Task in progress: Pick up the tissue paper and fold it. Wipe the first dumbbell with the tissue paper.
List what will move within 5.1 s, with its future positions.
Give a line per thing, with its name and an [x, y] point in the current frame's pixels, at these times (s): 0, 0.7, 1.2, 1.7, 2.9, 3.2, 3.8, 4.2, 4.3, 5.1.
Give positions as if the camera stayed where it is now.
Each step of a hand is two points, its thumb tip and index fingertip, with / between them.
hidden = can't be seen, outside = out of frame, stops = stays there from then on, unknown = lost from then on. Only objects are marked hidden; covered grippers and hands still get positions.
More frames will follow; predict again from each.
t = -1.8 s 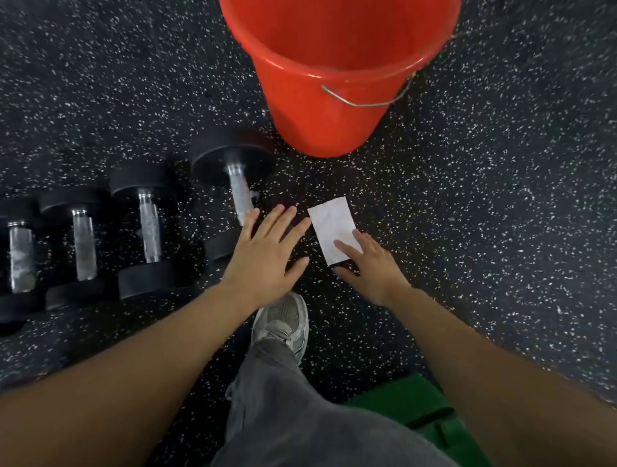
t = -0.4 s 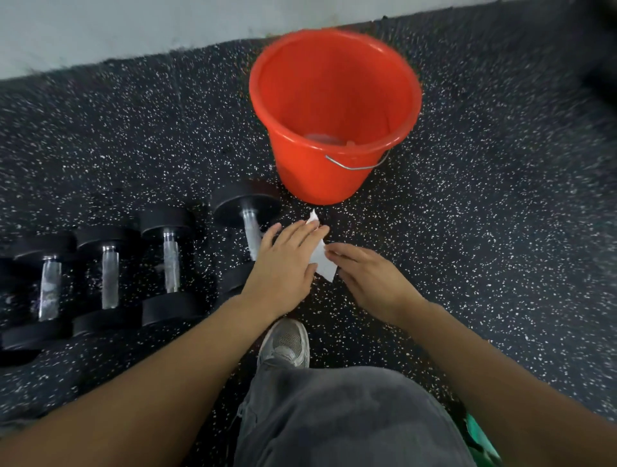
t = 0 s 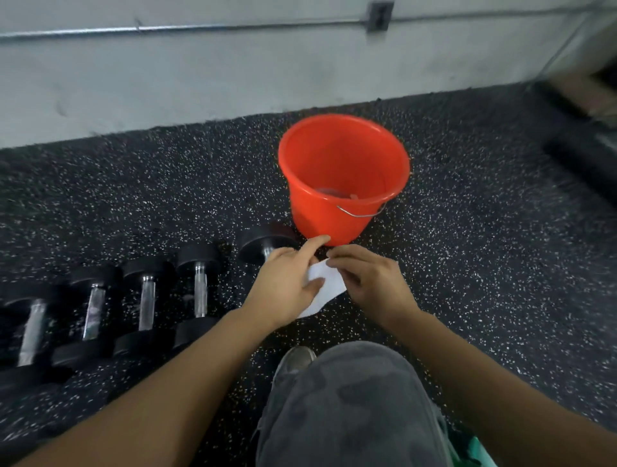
white tissue paper: [325, 286] [289, 283] [286, 261] [274, 260] [262, 271] [262, 275] [254, 291] [257, 270] [261, 282] [279, 282]
large black dumbbell: [267, 250] [267, 250] [267, 250] [264, 265] [253, 266] [251, 266] [245, 269] [249, 268] [251, 267] [268, 265]
left hand: [323, 274]/[326, 230] [274, 270]/[276, 242] [265, 279]/[246, 257] [272, 280]/[248, 264] [261, 293]/[230, 274] [258, 291]/[230, 275] [239, 299]/[212, 284] [251, 294]/[223, 279] [257, 293]/[228, 277] [276, 293]/[247, 277]
right hand: [340, 269]/[329, 262] [285, 277]/[280, 249] [289, 256]/[281, 244] [273, 260]/[266, 253] [261, 273]/[251, 271] [261, 278]/[251, 274] [254, 293]/[246, 291] [257, 273]/[247, 269] [263, 288]/[252, 285] [279, 286]/[270, 286]

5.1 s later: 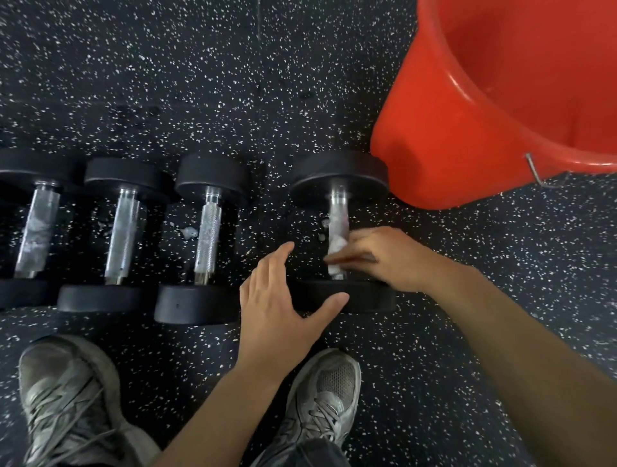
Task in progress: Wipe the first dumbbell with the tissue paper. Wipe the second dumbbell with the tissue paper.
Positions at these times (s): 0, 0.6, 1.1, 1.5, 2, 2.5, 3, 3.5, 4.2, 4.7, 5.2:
white tissue paper: [336, 252] [346, 253] [360, 234] [369, 221] [366, 210] [369, 214] [347, 219] [325, 216] [302, 238] [318, 245] [299, 237]
large black dumbbell: [338, 234] [348, 234] [362, 235] [364, 237] [366, 236] [364, 237] [339, 233] [311, 232] [293, 231] [309, 232] [335, 233]
left hand: [344, 293]/[291, 239] [358, 292]/[307, 239] [393, 291]/[344, 237] [381, 288]/[330, 236] [392, 288]/[335, 232] [381, 291]/[325, 230] [345, 287]/[296, 225] [322, 280]/[274, 219] [272, 286]/[236, 230] [323, 290]/[271, 223] [269, 282]/[226, 228]
right hand: [339, 264]/[323, 258] [346, 266]/[330, 261] [357, 251]/[343, 242] [371, 223]/[356, 206] [367, 215]/[351, 205] [368, 215]/[352, 205] [342, 221]/[330, 212] [325, 213]/[310, 200] [304, 251]/[284, 241] [318, 254]/[299, 248] [300, 238]/[280, 224]

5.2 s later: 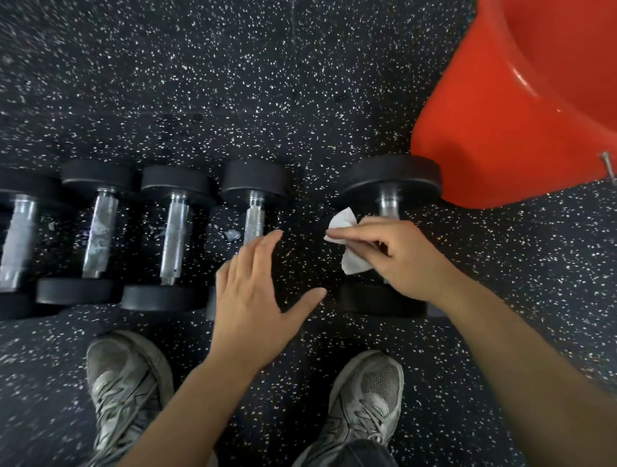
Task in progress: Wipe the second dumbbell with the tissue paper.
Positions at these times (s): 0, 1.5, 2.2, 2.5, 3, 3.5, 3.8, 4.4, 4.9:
white tissue paper: [347, 241] [260, 222] [278, 232] [266, 255] [272, 251] [277, 241] [279, 227] [291, 221] [289, 230]
small black dumbbell: [253, 233] [256, 241] [259, 240] [262, 240] [265, 241] [265, 241] [268, 241] [261, 241] [275, 241]
left hand: [322, 285]/[276, 232] [251, 297]/[207, 247] [263, 296]/[214, 246] [267, 297]/[213, 244] [275, 298]/[220, 243] [278, 298]/[222, 244] [285, 298]/[229, 243] [266, 298]/[211, 247] [272, 295]/[234, 253]
right hand: [348, 242]/[329, 228] [265, 241]/[250, 232] [280, 231]/[269, 213] [279, 264]/[253, 257] [282, 272]/[259, 263] [278, 253]/[261, 239] [285, 236]/[268, 220] [295, 221]/[282, 204] [290, 231]/[274, 216]

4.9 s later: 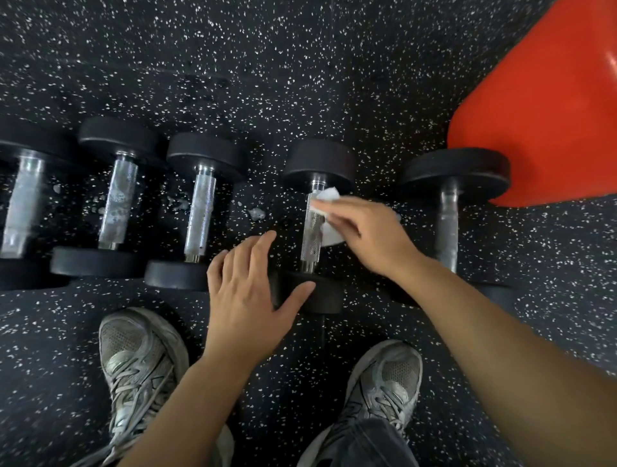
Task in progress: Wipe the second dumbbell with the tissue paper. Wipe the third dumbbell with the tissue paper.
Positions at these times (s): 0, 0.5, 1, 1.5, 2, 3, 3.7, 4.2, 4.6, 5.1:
white tissue paper: [328, 215] [327, 233] [338, 230] [339, 221] [344, 211] [354, 247] [363, 215] [364, 249] [292, 229] [251, 240]
small black dumbbell: [313, 225] [326, 227] [336, 229] [337, 229] [344, 230] [361, 232] [366, 234] [369, 233] [359, 230] [359, 230]
left hand: [312, 282]/[269, 235] [343, 290]/[287, 232] [351, 293]/[291, 234] [343, 292]/[288, 242] [366, 294]/[297, 232] [376, 299]/[303, 232] [390, 299]/[319, 231] [396, 301]/[325, 234] [277, 265]/[231, 216] [196, 257]/[147, 216]
right hand: [329, 216]/[312, 199] [323, 228]/[308, 213] [337, 239]/[318, 229] [338, 219]/[323, 212] [346, 203]/[331, 195] [350, 242]/[335, 238] [366, 214]/[351, 205] [365, 246]/[348, 239] [294, 228]/[280, 214] [253, 239]/[243, 227]

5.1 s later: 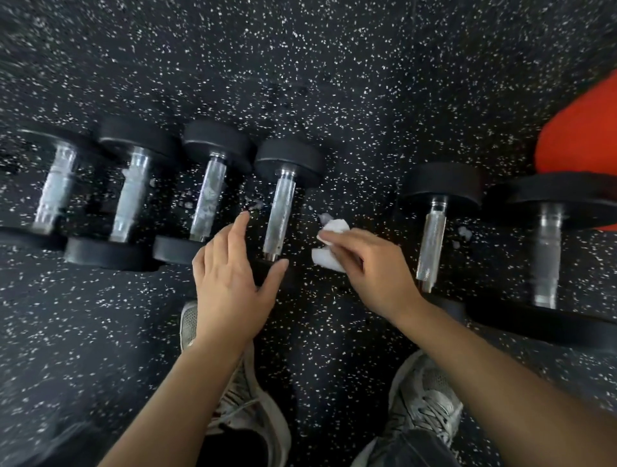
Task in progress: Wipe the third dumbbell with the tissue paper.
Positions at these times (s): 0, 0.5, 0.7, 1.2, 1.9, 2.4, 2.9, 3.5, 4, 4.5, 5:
white tissue paper: [331, 246] [335, 230] [306, 199] [307, 204] [323, 212] [338, 213] [348, 214] [348, 231] [360, 215] [360, 212] [360, 217]
small black dumbbell: [280, 214] [293, 216] [295, 219] [302, 219] [317, 221] [330, 225] [338, 227] [345, 229] [356, 231] [356, 231] [349, 230]
left hand: [281, 257]/[240, 216] [309, 261]/[255, 216] [288, 266]/[244, 229] [311, 271]/[258, 226] [312, 269]/[264, 230] [331, 273]/[284, 234] [353, 282]/[292, 230] [338, 277]/[290, 239] [373, 285]/[311, 233] [364, 283]/[305, 236] [351, 282]/[296, 233]
right hand: [334, 246]/[323, 232] [340, 230]/[329, 210] [312, 199]/[298, 180] [312, 203]/[294, 190] [325, 214]/[307, 201] [341, 215]/[327, 195] [350, 214]/[334, 197] [352, 235]/[333, 221] [364, 214]/[347, 202] [364, 211]/[348, 198] [362, 217]/[346, 201]

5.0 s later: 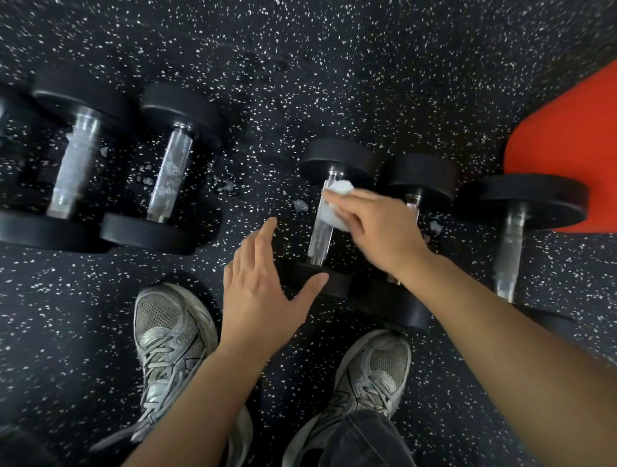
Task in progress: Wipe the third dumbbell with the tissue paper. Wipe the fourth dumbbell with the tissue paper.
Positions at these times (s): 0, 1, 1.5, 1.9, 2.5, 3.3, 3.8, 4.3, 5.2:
white tissue paper: [336, 205] [263, 185] [257, 194] [290, 191] [312, 231] [257, 214] [218, 222] [220, 180] [200, 206]
small black dumbbell: [325, 218] [249, 198] [250, 197] [278, 204] [314, 213] [319, 212] stops
small black dumbbell: [169, 174] [169, 174] [169, 174] [169, 174] [169, 174] [169, 174] [167, 173] [198, 180] [208, 181]
left hand: [325, 272]/[269, 218] [215, 237]/[179, 195] [219, 237]/[179, 199] [298, 259]/[237, 203] [313, 272]/[260, 218] [232, 237]/[170, 190] [154, 220]/[97, 185] [151, 222]/[96, 187] [174, 229]/[141, 189]
right hand: [339, 206]/[323, 188] [265, 185]/[250, 168] [260, 195]/[241, 183] [293, 188]/[279, 173] [316, 238]/[295, 222] [260, 215]/[245, 198] [221, 224]/[205, 208] [221, 181]/[206, 158] [200, 213]/[181, 203]

